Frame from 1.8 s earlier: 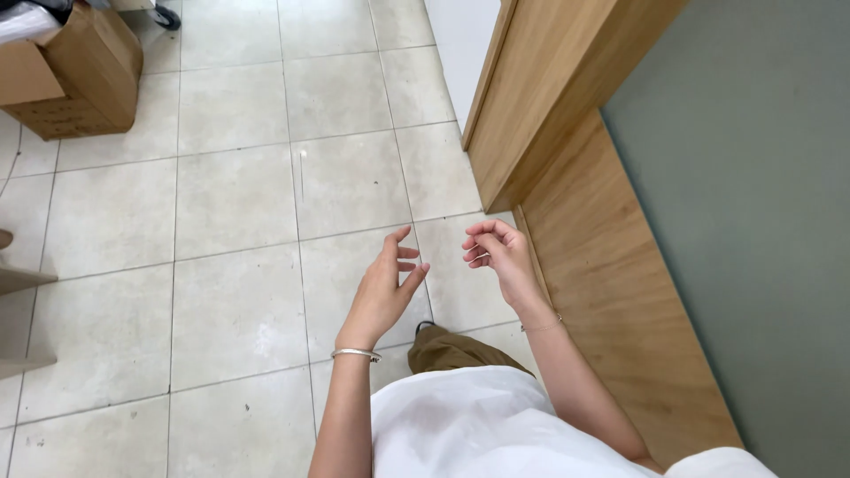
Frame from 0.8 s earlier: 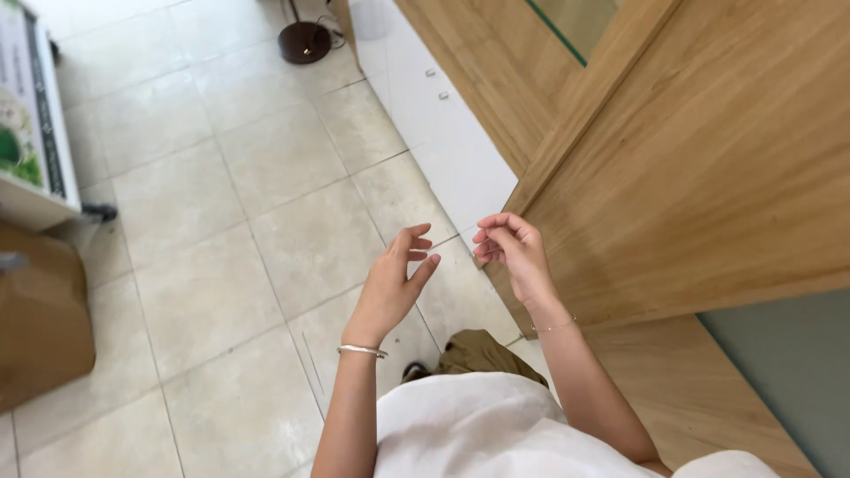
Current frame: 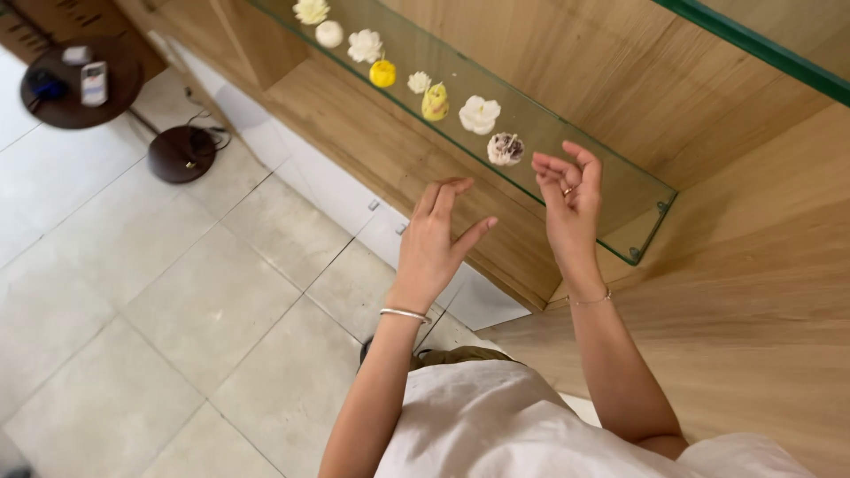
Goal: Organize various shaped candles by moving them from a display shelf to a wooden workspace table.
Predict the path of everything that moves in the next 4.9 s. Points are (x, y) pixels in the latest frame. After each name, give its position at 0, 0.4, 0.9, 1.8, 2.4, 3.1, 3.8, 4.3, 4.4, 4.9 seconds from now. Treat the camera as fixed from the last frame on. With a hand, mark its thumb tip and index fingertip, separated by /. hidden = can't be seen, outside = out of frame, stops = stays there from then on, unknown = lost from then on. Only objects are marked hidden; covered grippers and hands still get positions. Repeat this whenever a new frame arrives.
purple and white speckled flower candle: (505, 149) (505, 149) (507, 160) (548, 379) outside outside outside outside outside hidden
left hand: (494, 221)/(468, 182) (501, 176)/(497, 132) (502, 181)/(505, 129) (528, 383)/(579, 363) outside outside outside outside outside unknown
right hand: (548, 173)/(561, 147) (535, 184)/(568, 124) (515, 200)/(559, 138) (571, 412)/(580, 371) outside outside outside outside outside unknown

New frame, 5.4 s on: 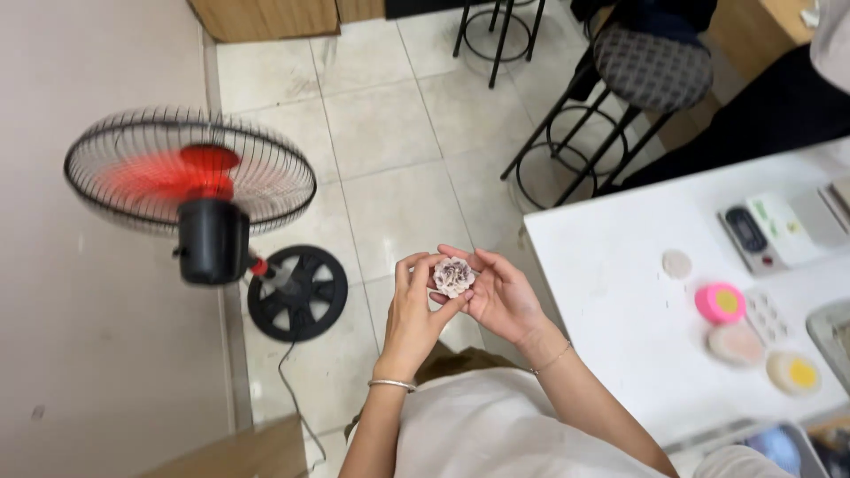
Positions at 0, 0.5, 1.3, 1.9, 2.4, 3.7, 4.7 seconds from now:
purple and white speckled flower candle: (453, 276) (457, 104) outside outside outside outside outside
left hand: (466, 294)/(442, 259) (465, 107)/(450, 85) outside outside outside outside outside
right hand: (481, 249)/(439, 250) (480, 86)/(450, 84) outside outside outside outside outside

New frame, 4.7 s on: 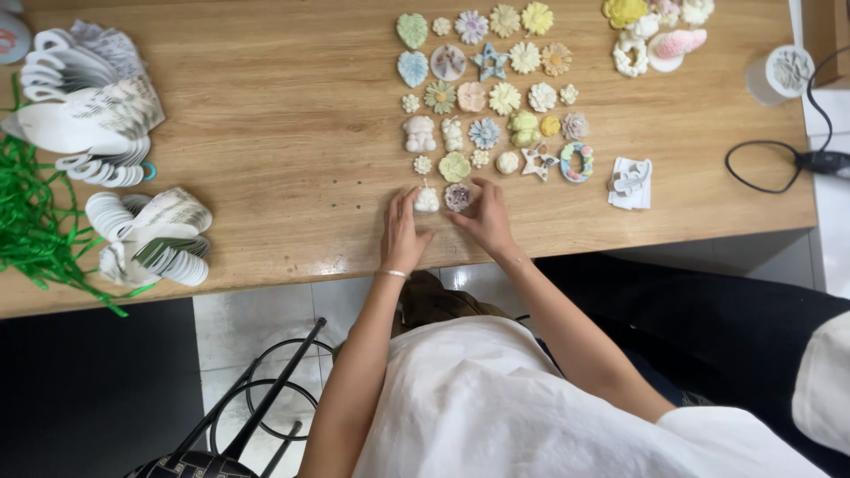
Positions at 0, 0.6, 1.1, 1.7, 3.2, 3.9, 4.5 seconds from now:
left hand: (434, 233)/(416, 187) (305, 322)/(300, 313) outside outside outside outside outside
right hand: (451, 213)/(475, 181) (339, 272)/(332, 264) outside outside outside outside outside

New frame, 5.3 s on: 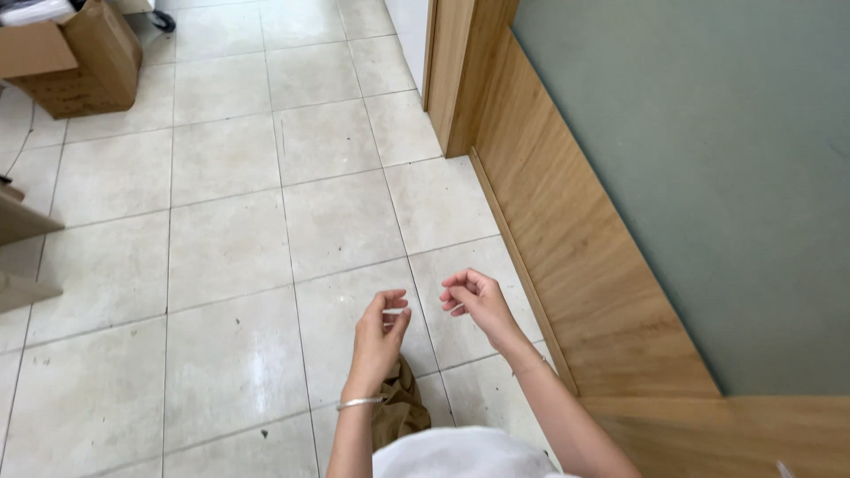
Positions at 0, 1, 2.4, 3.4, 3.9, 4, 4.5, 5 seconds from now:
left hand: (408, 309)/(403, 293) outside outside outside outside outside outside outside
right hand: (453, 285)/(445, 285) outside outside outside outside outside outside outside

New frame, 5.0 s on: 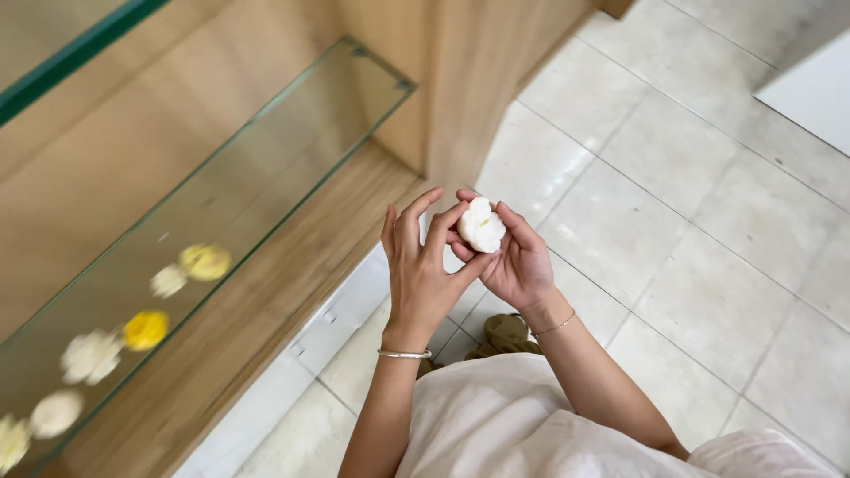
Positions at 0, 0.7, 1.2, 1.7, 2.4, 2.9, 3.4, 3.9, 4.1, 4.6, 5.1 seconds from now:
white broad-petaled flower candle: (482, 226) (838, 160) outside outside outside outside outside outside outside outside outside
left hand: (493, 253)/(463, 204) (818, 198)/(798, 148) outside outside outside outside outside outside outside outside outside
right hand: (504, 203)/(459, 194) outside/(803, 146) outside outside outside outside outside outside outside outside outside

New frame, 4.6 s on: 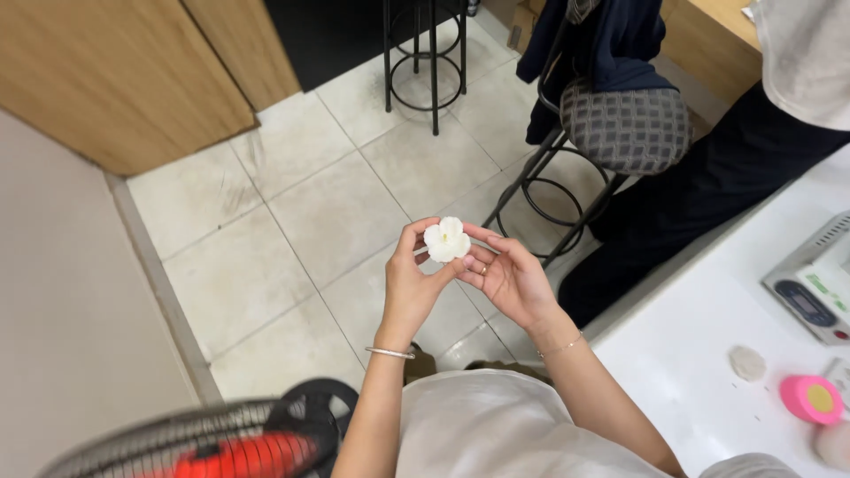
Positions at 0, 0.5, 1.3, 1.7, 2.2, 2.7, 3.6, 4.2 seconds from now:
white broad-petaled flower candle: (446, 239) (440, 69) outside outside outside outside outside outside
left hand: (466, 258)/(437, 222) (451, 78)/(437, 52) outside outside outside outside outside outside
right hand: (496, 236)/(460, 226) (476, 65)/(452, 66) outside outside outside outside outside outside

